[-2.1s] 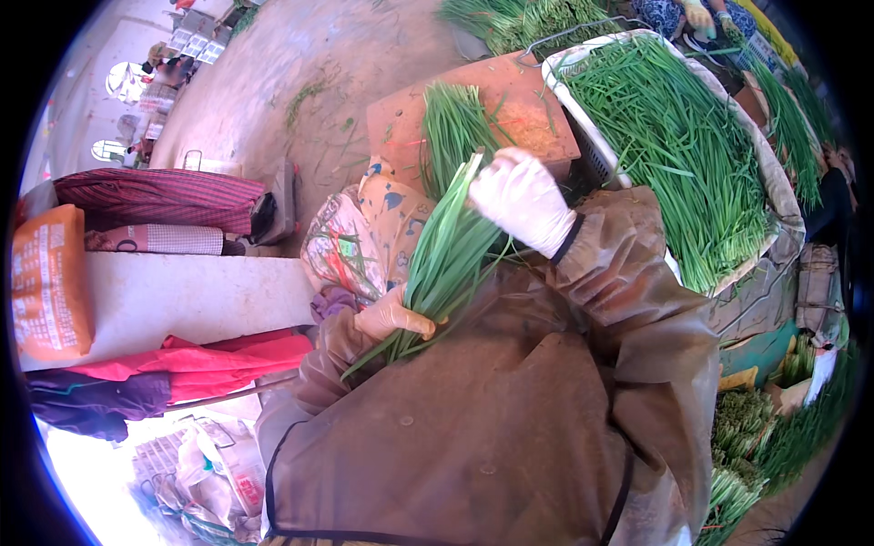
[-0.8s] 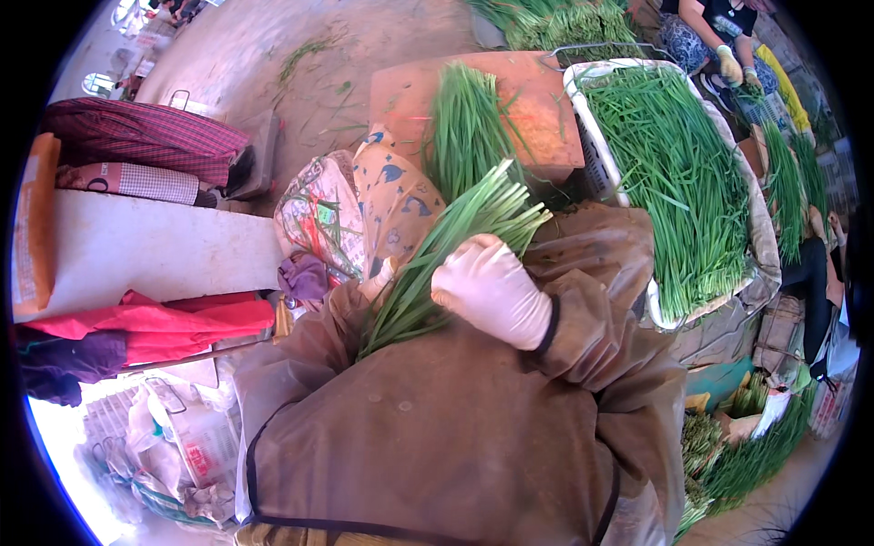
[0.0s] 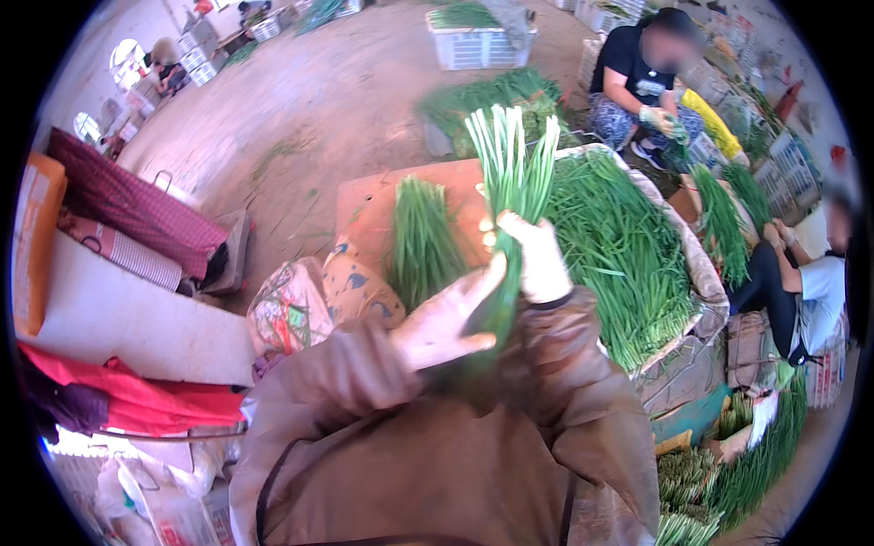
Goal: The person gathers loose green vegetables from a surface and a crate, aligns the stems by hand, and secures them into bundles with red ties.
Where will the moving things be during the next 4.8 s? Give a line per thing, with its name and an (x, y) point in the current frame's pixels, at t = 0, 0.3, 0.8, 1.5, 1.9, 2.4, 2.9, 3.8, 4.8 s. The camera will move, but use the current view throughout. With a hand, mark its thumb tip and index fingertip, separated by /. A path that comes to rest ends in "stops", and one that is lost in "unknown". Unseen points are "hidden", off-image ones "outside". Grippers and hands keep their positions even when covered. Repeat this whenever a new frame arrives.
bunch of green chives: (508, 239) (508, 299) (487, 341) (473, 333) (475, 344) (482, 345) (368, 197) (369, 198) (396, 263)
left hand: (480, 336)/(483, 263) (451, 250)/(468, 219) (461, 274)/(490, 240) (445, 264)/(465, 246) (446, 277)/(465, 248) (449, 284)/(457, 275) (276, 135)/(277, 104) (258, 100)/(261, 78) (262, 180)/(264, 168)
right hand: (505, 222)/(495, 217) (494, 314)/(503, 277) (508, 326)/(494, 331) (486, 361)/(499, 350) (506, 358)/(505, 356) (521, 354)/(522, 345) (543, 267)/(545, 264) (577, 253)/(576, 248) (523, 255)/(522, 244)

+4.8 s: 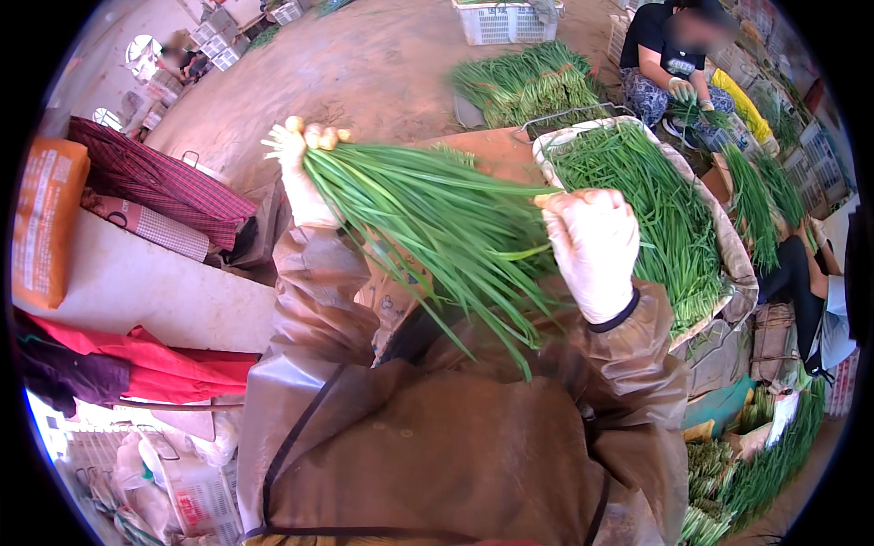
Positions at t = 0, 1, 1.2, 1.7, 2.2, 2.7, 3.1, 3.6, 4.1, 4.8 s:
bunch of green chives: (423, 218) (429, 221) (432, 219) (436, 232) (455, 258) (399, 174) (368, 162) (395, 195) (504, 269) (500, 266)
left hand: (288, 138)/(290, 128) (292, 149)/(294, 139) (297, 149)/(299, 141) (356, 161)/(354, 145) (399, 164)/(402, 152) (267, 115)/(277, 118) (240, 106)/(243, 101) (230, 116)/(239, 97) (531, 201)/(539, 185) (493, 200)/(495, 193)
right hand: (551, 211)/(550, 198) (513, 266)/(504, 241) (501, 254)/(502, 233) (561, 219)/(562, 221) (533, 183)/(516, 196) (595, 195)/(584, 199) (586, 215)/(589, 199) (603, 171)/(593, 153) (473, 103)/(452, 90) (487, 280)/(501, 252)

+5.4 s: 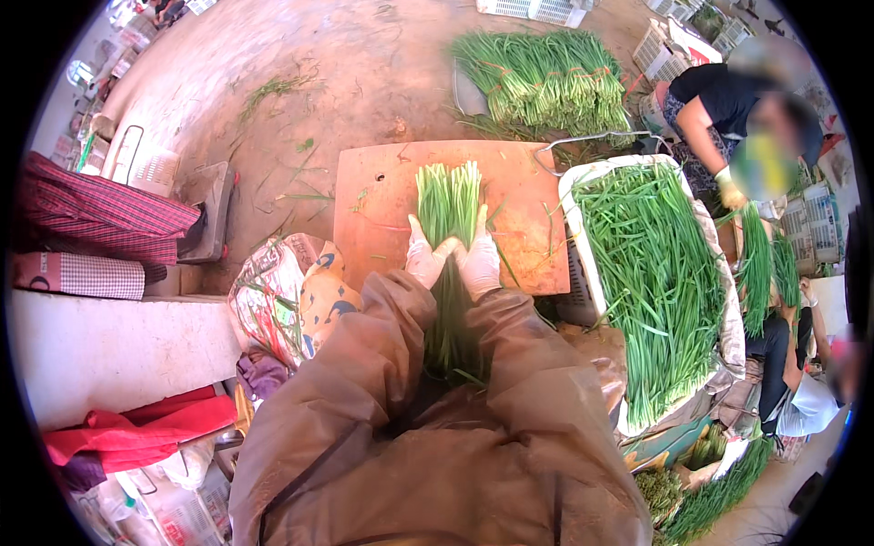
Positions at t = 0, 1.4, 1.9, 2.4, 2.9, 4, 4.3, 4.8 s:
bunch of green chives: (449, 259) (443, 280) (436, 278) (431, 280) (435, 285) (468, 282) (466, 281) (460, 276)
red tie: hidden (397, 229) (397, 229) (388, 241) (447, 239) (489, 232) (490, 225) (480, 221)
left hand: (450, 243)/(408, 218) (438, 277)/(439, 221) (376, 222)/(382, 209) (371, 248)/(367, 239) (436, 222)/(440, 216) (482, 235)/(480, 227) (475, 233)/(475, 227) (470, 229)/(472, 221)
right hand: (453, 240)/(491, 207) (432, 257)/(481, 204) (431, 256)/(477, 205) (425, 257)/(474, 204) (427, 256)/(476, 204) (502, 236)/(498, 234) (492, 227)/(493, 224) (484, 220)/(474, 218)

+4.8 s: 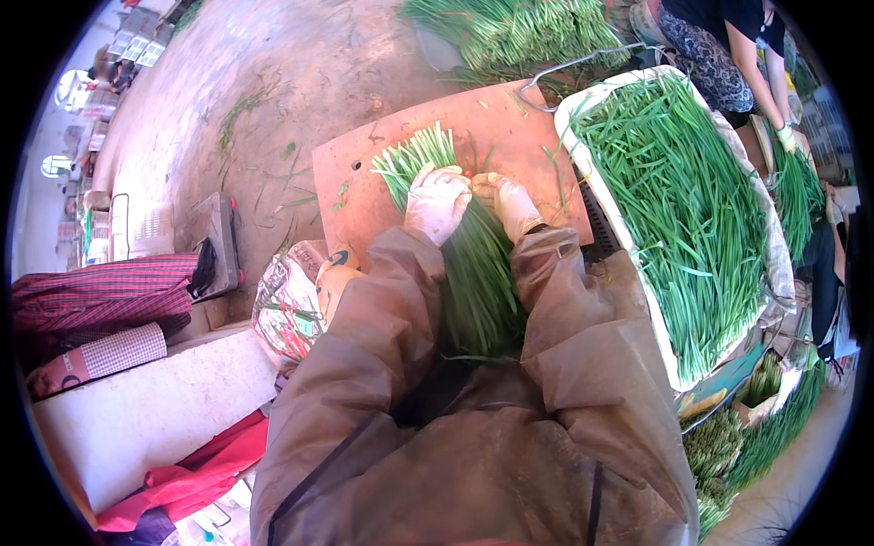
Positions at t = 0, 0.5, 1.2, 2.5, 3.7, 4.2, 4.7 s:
red tie: (472, 186) (472, 188) (474, 188) (475, 177) (477, 179) (458, 182) (453, 187)
left hand: (466, 195)/(466, 186) (467, 195)/(465, 190) (470, 196)/(470, 188) (469, 178)/(467, 176) (475, 187)/(472, 182) (483, 200)/(472, 180) (427, 177)/(440, 151)
right hand: (481, 180)/(471, 181) (471, 192)/(470, 184) (476, 186)/(492, 184) (472, 186)/(470, 184) (483, 180)/(478, 182) (478, 175)/(475, 176) (440, 188)/(440, 179)

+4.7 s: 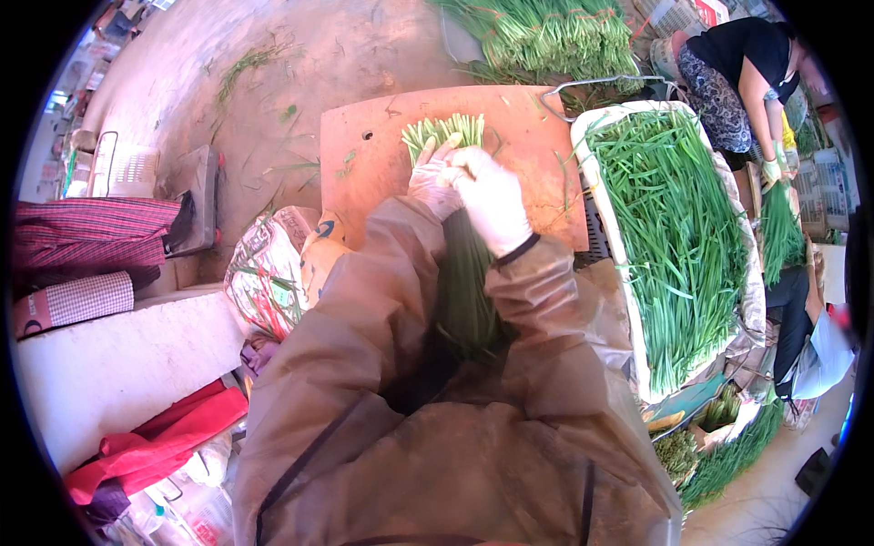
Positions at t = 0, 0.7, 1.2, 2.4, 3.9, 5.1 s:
bunch of green chives: (464, 243) (495, 250) (605, 218) (456, 227) (522, 145) (661, 347)
red tie: (475, 174) (470, 183) (480, 222) (512, 232) hidden (593, 499)
left hand: (443, 160)/(460, 137) (477, 226)/(472, 194) (528, 201)/(595, 195) (362, 213)/(362, 199) (532, 218)/(508, 157) (607, 334)/(626, 309)
right hand: (460, 171)/(461, 162) (521, 245)/(521, 215) (619, 149)/(619, 145) (430, 330)/(420, 324) (678, 277)/(664, 266) (620, 383)/(632, 345)

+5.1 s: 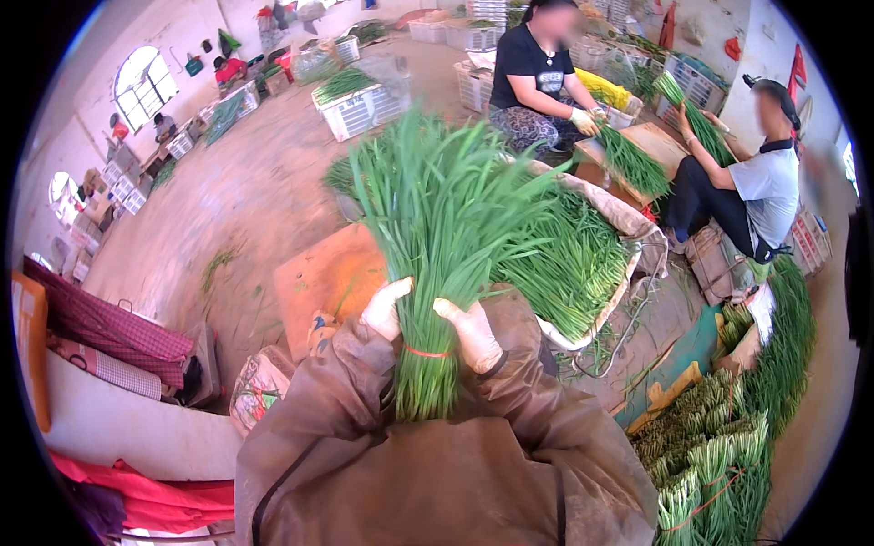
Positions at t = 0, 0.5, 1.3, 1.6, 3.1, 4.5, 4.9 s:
bunch of green chives: (434, 259) (552, 251) (679, 540) (728, 445) stops
red tie: (427, 354) (531, 323) outside hidden (722, 448) stops
left hand: (410, 280)/(429, 268) (488, 242)/(485, 198) (454, 254)/(467, 248) (491, 314)/(502, 300) (495, 304)/(511, 284) (459, 302)/(467, 316) (454, 319)/(462, 310)
right hand: (442, 302)/(444, 282) (531, 299)/(518, 288) outside/(660, 541) (720, 453)/(723, 443) (532, 298)/(499, 265) (441, 293)/(474, 251) (583, 279)/(602, 265)

